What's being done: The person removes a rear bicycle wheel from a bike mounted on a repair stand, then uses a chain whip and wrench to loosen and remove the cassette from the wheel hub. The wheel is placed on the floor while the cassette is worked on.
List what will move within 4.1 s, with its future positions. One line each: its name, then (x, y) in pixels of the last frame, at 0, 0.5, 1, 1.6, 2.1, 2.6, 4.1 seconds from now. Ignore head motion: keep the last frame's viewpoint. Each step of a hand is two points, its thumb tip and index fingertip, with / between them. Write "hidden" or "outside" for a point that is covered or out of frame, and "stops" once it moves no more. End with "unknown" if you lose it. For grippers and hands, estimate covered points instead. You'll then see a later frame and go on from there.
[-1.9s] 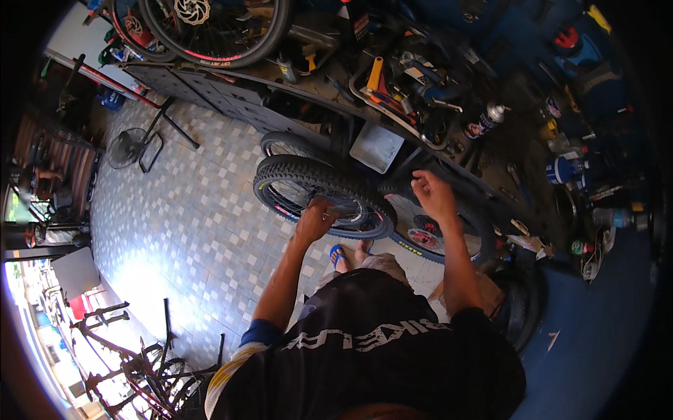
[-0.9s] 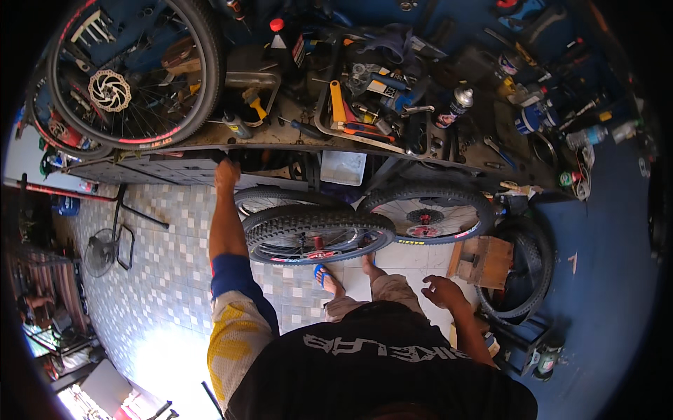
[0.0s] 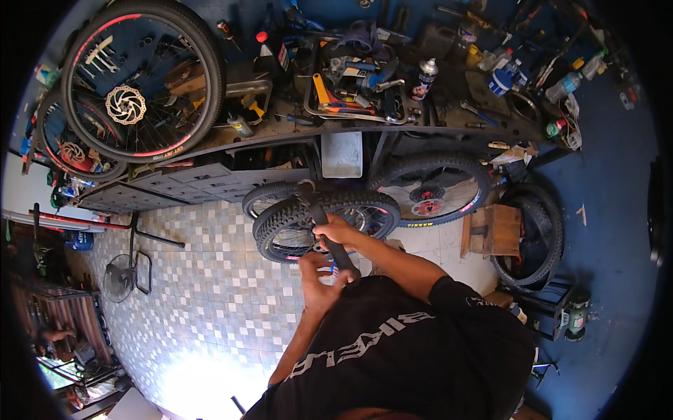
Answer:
black chain whip: (327, 233) (306, 197) (313, 176) (316, 172) (316, 165) (333, 154) (296, 46)
purple rag: (357, 37) (357, 37) (345, 41) (359, 19) outside hidden hidden
small parts box with yellow label: (359, 69) (359, 69) (359, 69) (359, 69) (359, 69) (359, 69) (317, 49)
blue and chrome hand tools: (384, 81) (384, 81) (384, 81) (384, 81) (384, 81) (384, 81) (346, 47)
left hand: (338, 264)/(323, 255) (278, 185)/(296, 183) (306, 159)/(314, 166) (307, 156)/(313, 165) (308, 144)/(313, 153) (338, 137)/(336, 139) (305, 53)/(294, 51)
right hand: (312, 228)/(312, 223) (326, 182)/(313, 161) (357, 48)/(353, 36) (351, 4)/(353, 10) unknown

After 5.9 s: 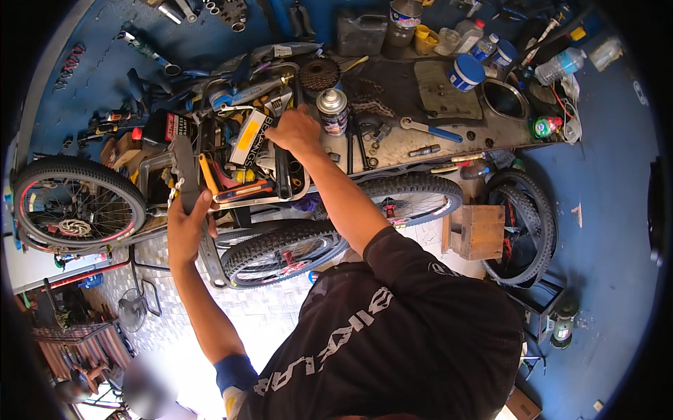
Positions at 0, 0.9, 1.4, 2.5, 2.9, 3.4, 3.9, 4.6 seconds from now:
black chain whip: (197, 210) (307, 318) (327, 321) (384, 324) (386, 353) (388, 373) (390, 382) (391, 362)
large adjustable wrench: (281, 145) (354, 244) (437, 205) (421, 223) (430, 237) (451, 275) (400, 295) (398, 269)
rear bicycle wheel with cassette: (400, 203) (400, 203) (400, 203) (398, 222) (416, 243) (438, 294) (391, 319) (378, 292)
left hand: (209, 191)/(209, 192) (317, 317)/(309, 325) (331, 321)/(327, 322) (389, 323)/(389, 325) (390, 348)/(390, 349) (390, 370)/(391, 371) (387, 378)/(388, 378) (380, 355)/(383, 356)
right hand: (270, 133)/(288, 125) (346, 268)/(350, 258) (421, 213)/(422, 201) (422, 239)/(419, 217) (428, 263)/(427, 233) (446, 311)/(443, 289) (410, 332)/(390, 322) (400, 303)/(382, 292)

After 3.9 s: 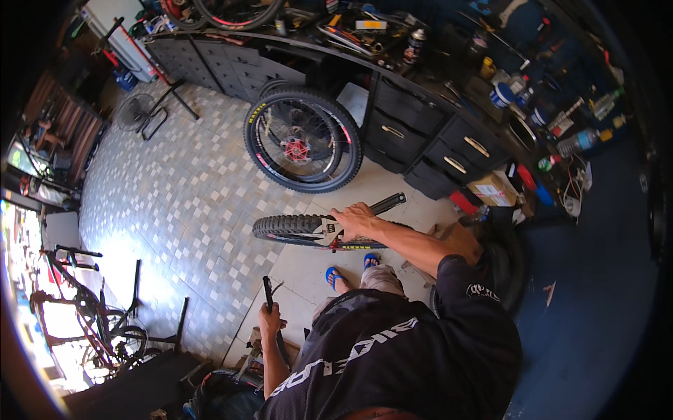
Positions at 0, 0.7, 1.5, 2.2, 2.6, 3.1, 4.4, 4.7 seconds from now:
black chain whip: (272, 312) (298, 275) (331, 261) (303, 250) (298, 266) (313, 285) (320, 257) (319, 259)
large adjustable wrench: (360, 215) (372, 196) (390, 79) (401, 79) (375, 185) (375, 224) (360, 219) (359, 225)
rear bicycle wheel with cassette: (334, 232) (341, 208) (352, 217) (343, 219) (338, 230) (345, 235) (368, 256) (368, 256)
left hand: (275, 303)/(274, 307) (296, 257)/(295, 265) (342, 251)/(328, 259) (318, 244)/(300, 250) (308, 258)/(291, 263) (322, 278)/(306, 279) (318, 241)/(318, 247) (317, 244)/(318, 250)
right hand: (348, 240)/(338, 215) (358, 214)/(348, 198) (388, 81)/(384, 74) (396, 82)/(398, 76) (360, 194)/(366, 183) (358, 239)/(369, 235) (352, 229)/(348, 223) (352, 235)/(346, 231)

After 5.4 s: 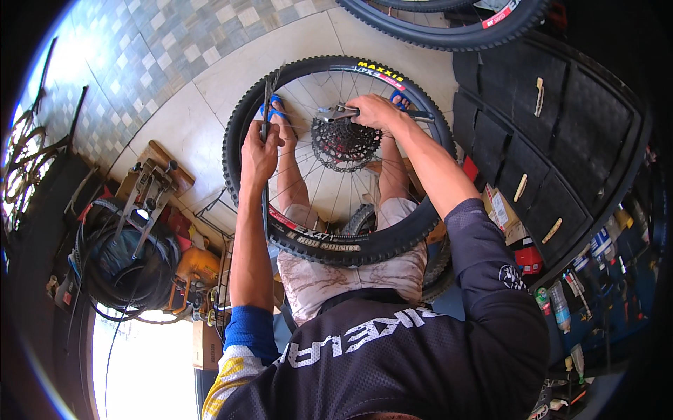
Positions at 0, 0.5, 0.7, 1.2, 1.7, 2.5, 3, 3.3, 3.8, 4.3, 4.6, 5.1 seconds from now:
black chain whip: (265, 153) (267, 151) (266, 150) (264, 147) (269, 150) (304, 151) (302, 152) (302, 147) (286, 141) stops
large adjustable wrench: (372, 113) (372, 113) (374, 112) (374, 113) (368, 120) (392, 123) (383, 140) (382, 135) (387, 129) (388, 125) (394, 124) (394, 157)
left hand: (275, 125)/(273, 130) (279, 124)/(275, 129) (278, 121)/(274, 126) (277, 117)/(272, 121) (281, 118)/(277, 126) (325, 131)/(312, 140) (318, 149)/(299, 137) (317, 139)/(299, 130) (316, 127)/(309, 111) (315, 127)/(310, 111) (317, 126)/(327, 106) (324, 135)/(344, 115)
right hand: (356, 120)/(348, 111) (353, 120)/(345, 110) (353, 118)/(349, 111) (344, 119)/(356, 113) (342, 124)/(351, 116) (368, 125)/(374, 114) (369, 141)/(377, 137) (366, 138)/(375, 135) (367, 131)/(377, 130) (371, 126)/(382, 122) (375, 112)/(382, 108) (375, 129)/(374, 141)

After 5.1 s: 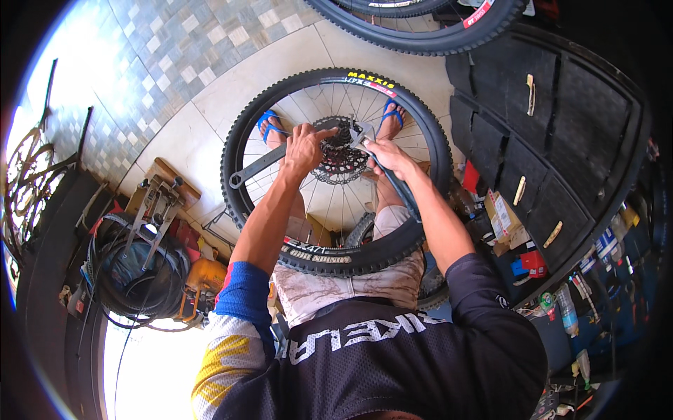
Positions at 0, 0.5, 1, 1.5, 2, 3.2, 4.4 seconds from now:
black chain whip: (282, 153) (279, 153) (280, 151) (282, 149) (280, 152) (284, 152) (290, 166)
large adjustable wrench: (385, 168) (374, 152) (360, 137) (367, 137) (372, 174) (367, 168) (379, 136)
left hand: (316, 150)/(334, 129) (307, 151)/(315, 127) (276, 157)/(275, 140) (272, 157)/(270, 140) (315, 143)/(333, 124) (278, 166)/(270, 146) (272, 197)/(269, 192)
right hand: (365, 141)/(365, 153) (356, 130)/(366, 131) (344, 122)/(351, 120) (351, 124)/(359, 123) (351, 145)/(353, 159) (343, 136)/(346, 155) (407, 155)/(415, 148)

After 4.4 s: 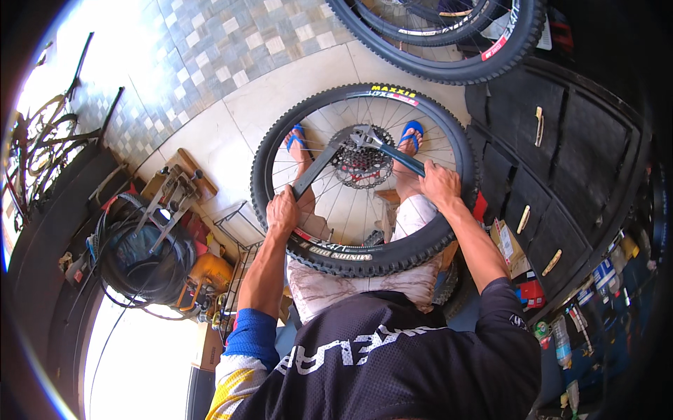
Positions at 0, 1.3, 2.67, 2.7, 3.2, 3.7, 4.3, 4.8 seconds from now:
black chain whip: (311, 174) (314, 177) (312, 184) (312, 184) (315, 185) (317, 189) (321, 197) (318, 188)
large adjustable wrench: (397, 155) (377, 122) (374, 174) (373, 174) (385, 175) (399, 134) (338, 136) (361, 167)
rear bicycle wheel with cassette: (364, 175) (343, 148) (335, 164) (336, 163) (340, 161) (341, 159) (333, 161) (333, 165)
left hand: (291, 200)/(289, 196) (289, 206)/(289, 205) (295, 226)/(284, 217) (295, 226)/(284, 217) (300, 229)/(286, 218) (302, 231)/(291, 221) (310, 235)/(298, 225) (302, 228)/(290, 222)
right hand: (421, 176)/(430, 170) (377, 88)/(382, 89) (383, 228)/(384, 220) (384, 226)/(383, 215) (399, 214)/(411, 189) (442, 103)/(439, 113) (290, 139)/(305, 121) (355, 230)/(366, 222)

